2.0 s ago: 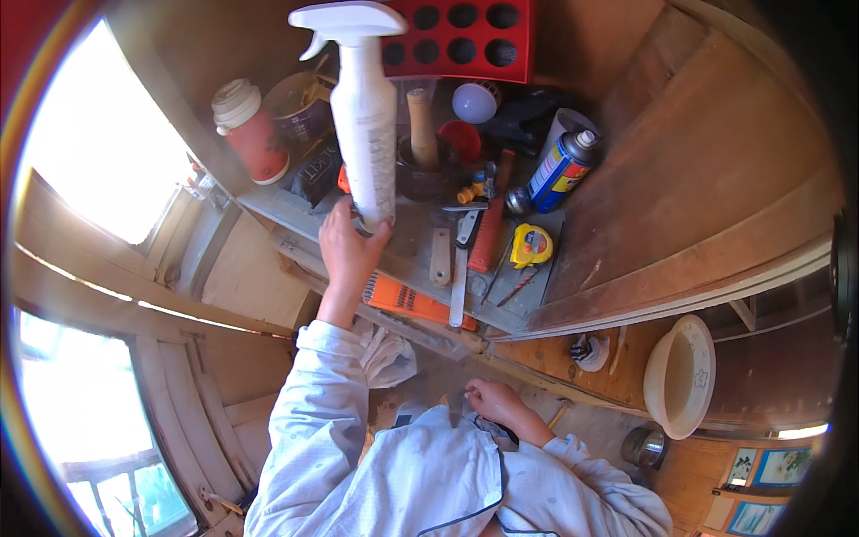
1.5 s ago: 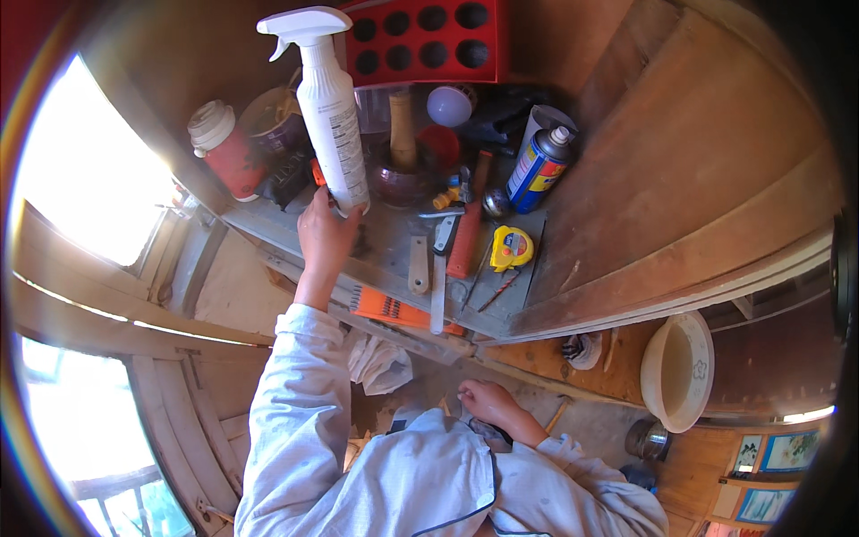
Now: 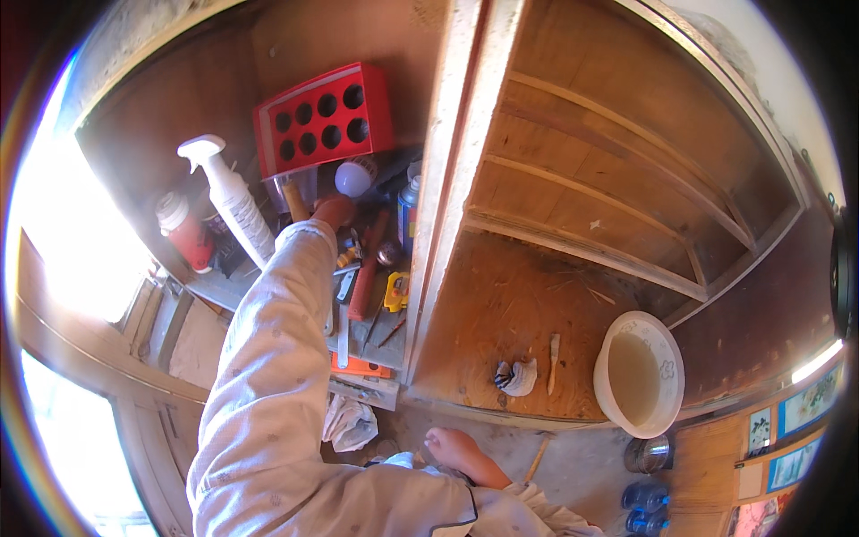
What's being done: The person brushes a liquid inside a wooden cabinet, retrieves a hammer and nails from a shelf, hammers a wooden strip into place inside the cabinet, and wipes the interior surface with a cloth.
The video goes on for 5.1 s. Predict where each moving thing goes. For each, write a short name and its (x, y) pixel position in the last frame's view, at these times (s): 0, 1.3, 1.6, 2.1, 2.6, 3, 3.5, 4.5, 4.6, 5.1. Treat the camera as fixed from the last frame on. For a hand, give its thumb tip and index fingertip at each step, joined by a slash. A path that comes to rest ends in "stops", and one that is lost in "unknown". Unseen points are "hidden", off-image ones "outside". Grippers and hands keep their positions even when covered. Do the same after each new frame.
claw hammer with red grip: (369, 262) (369, 262) (369, 262) (369, 262) (369, 262) (369, 268) (371, 252) (389, 427) (465, 451) (571, 396)
left hand: (348, 219)/(345, 210) (355, 206)/(351, 201) (355, 193)/(359, 183) (265, 337)/(268, 331) (306, 420)/(310, 415) (347, 387)/(352, 387) (359, 353)/(371, 365) (369, 444)/(377, 444) (408, 451)/(412, 448) (498, 346)/(498, 342)
right hand: (428, 444)/(430, 438) (432, 451)/(436, 446) (424, 450)/(427, 444) (380, 416)/(377, 413) (343, 352)/(346, 328) (362, 311)/(376, 279) (366, 275)/(373, 276) (426, 460)/(425, 446) (483, 472)/(481, 457) (551, 436)/(553, 436)

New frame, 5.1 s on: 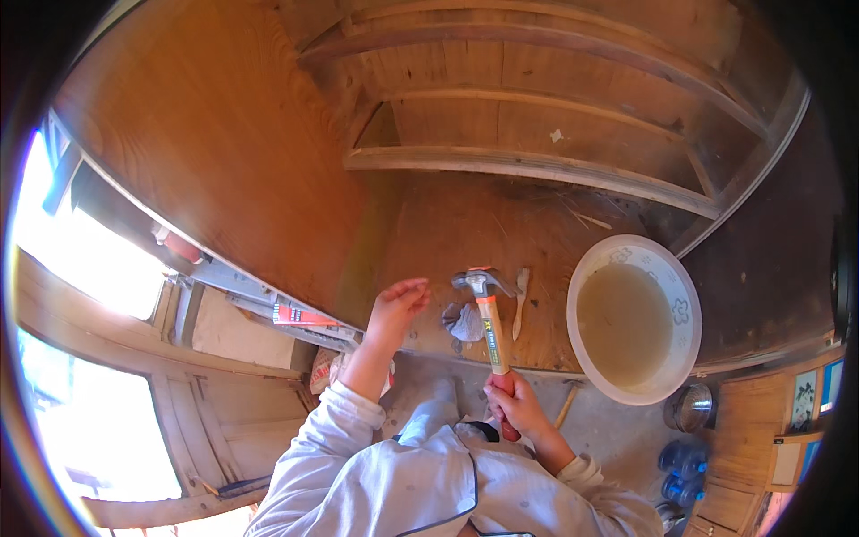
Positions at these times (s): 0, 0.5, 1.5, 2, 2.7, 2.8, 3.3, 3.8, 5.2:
claw hammer with red grip: (494, 342) (479, 268) (469, 239) (455, 210) (435, 173) (438, 171) (415, 149) (409, 157) (424, 169)
left hand: (418, 286)/(424, 282) (418, 173)/(422, 171) (394, 127)/(394, 126) (393, 121)/(394, 121) (386, 118)/(386, 119) (386, 116)/(388, 118) (384, 121)/(389, 124) (382, 123)/(384, 124) (387, 126)/(392, 127)
right hand: (486, 390)/(490, 389) (469, 313)/(471, 315) (467, 280)/(471, 279) (452, 249)/(453, 245) (430, 211)/(430, 225) (432, 207)/(429, 219) (414, 167)/(400, 178) (402, 175)/(399, 180) (420, 191)/(414, 197)

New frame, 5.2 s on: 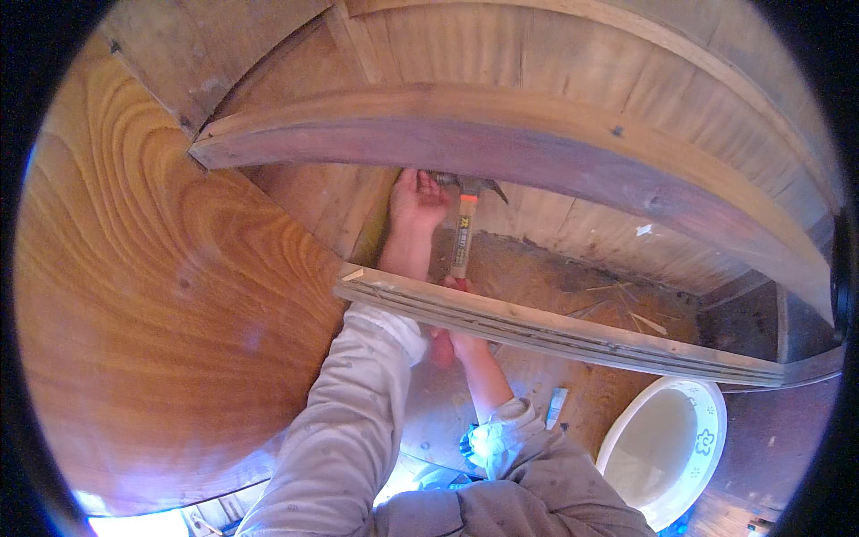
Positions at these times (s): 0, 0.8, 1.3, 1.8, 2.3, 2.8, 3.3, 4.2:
claw hammer with red grip: (459, 258) (442, 251) (429, 241) (441, 245) (433, 242) (418, 239) (420, 235) (437, 232)
left hand: (410, 165)/(417, 168) (409, 176)/(417, 174) (390, 175)/(405, 171) stops
right hand: (450, 285)/(440, 289) (435, 275)/(418, 286) (422, 266)/(410, 267) (427, 270)/(405, 277) (414, 269)/(403, 269) (407, 260)/(395, 264) (413, 257)/(399, 263) (425, 260)/(411, 264)

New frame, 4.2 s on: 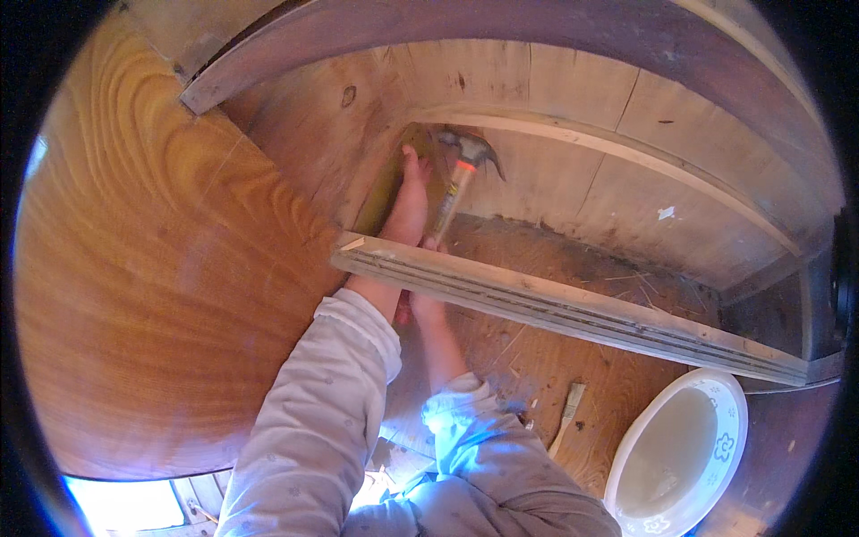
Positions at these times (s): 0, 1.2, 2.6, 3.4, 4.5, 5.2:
claw hammer with red grip: (446, 215) (512, 330) (599, 461) (509, 414) (455, 531) (452, 531)
left hand: (399, 152)/(422, 162) (461, 231)/(455, 213) (440, 277)/(437, 252) (314, 468)/(311, 462) (290, 244)/(297, 223) (280, 247)/(281, 235)
right hand: (433, 243)/(419, 248) (503, 326)/(482, 336) (559, 436)/(543, 441) (535, 412)/(550, 402) (513, 500)/(521, 494) (500, 493)/(508, 483)

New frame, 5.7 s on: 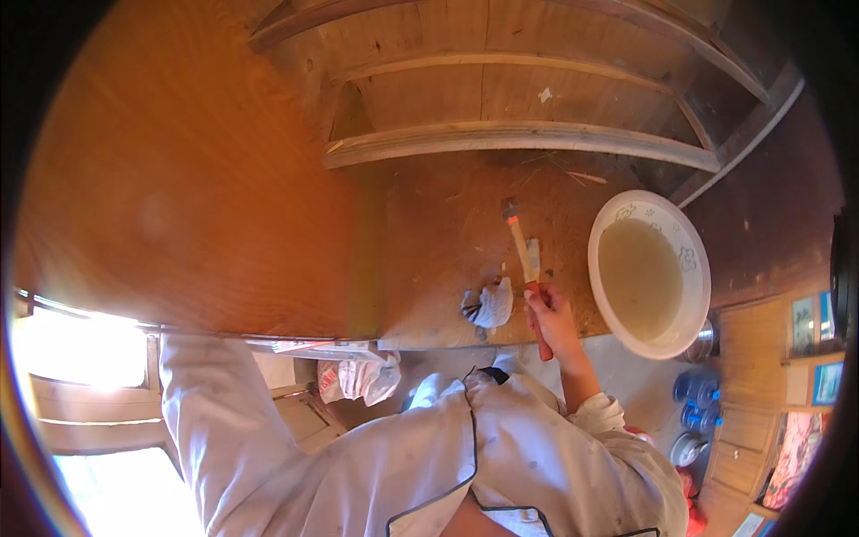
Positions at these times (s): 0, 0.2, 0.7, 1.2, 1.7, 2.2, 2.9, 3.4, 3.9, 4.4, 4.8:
claw hammer with red grip: (528, 273) (524, 266) (505, 265) (507, 276) (527, 266) (556, 260) stops
gray striped cloth: (487, 305) (487, 305) (487, 305) (487, 305) (487, 305) (487, 308) (390, 144) (385, 230) (416, 424) (401, 458) (394, 435)
left hand: (231, 264)/(227, 259) (217, 294)/(212, 289) (384, 394)/(384, 390) (412, 193)/(410, 190) (453, 277)/(456, 272) (436, 327)/(436, 322) (391, 279)/(387, 276) (380, 279)/(379, 276) (429, 495)/(429, 493) (469, 532)/(470, 529) (454, 519)/(454, 515)
right hand: (529, 293)/(528, 291) (531, 278)/(528, 279) (516, 266)/(508, 274) (515, 281)/(509, 284) (530, 292)/(542, 277) (500, 330)/(490, 301) (395, 162)/(399, 149) (392, 236)/(392, 222) (426, 426)/(424, 414) (399, 460)/(399, 445) (387, 433)/(393, 425)

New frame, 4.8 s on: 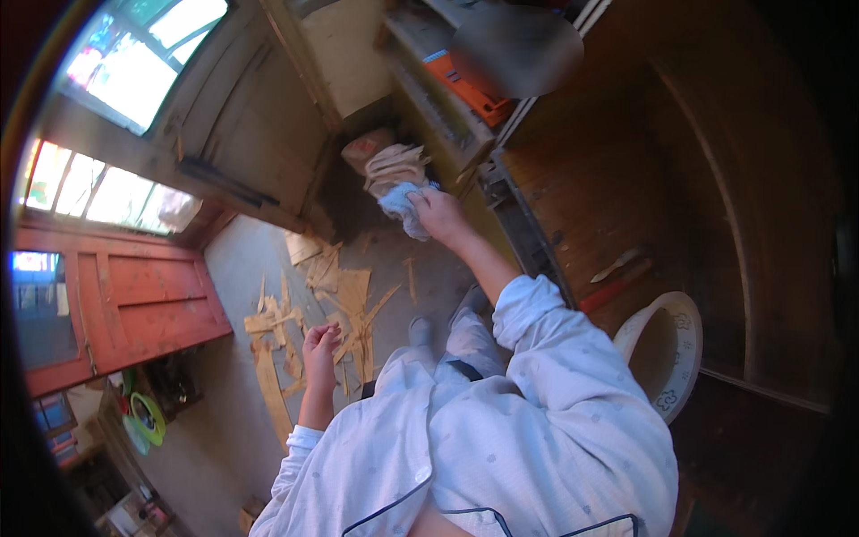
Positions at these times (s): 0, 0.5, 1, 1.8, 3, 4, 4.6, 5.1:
gray striped cloth: (407, 207) (611, 168) (633, 138) (502, 168) (608, 131) (621, 117) (674, 213) (627, 116)
left hand: (330, 329)/(334, 327) (373, 281)/(376, 280) (409, 271)/(410, 271) (392, 303)/(395, 304) (428, 289)/(429, 290) (418, 300)/(419, 302) (415, 297)/(417, 299) (417, 293)/(419, 294)
right hand: (413, 195)/(418, 201) (623, 161)/(620, 149) (610, 121)/(623, 112) (469, 180)/(471, 172) (610, 113)/(616, 111) (619, 125)/(624, 123) (674, 214)/(681, 205) (621, 124)/(628, 117)

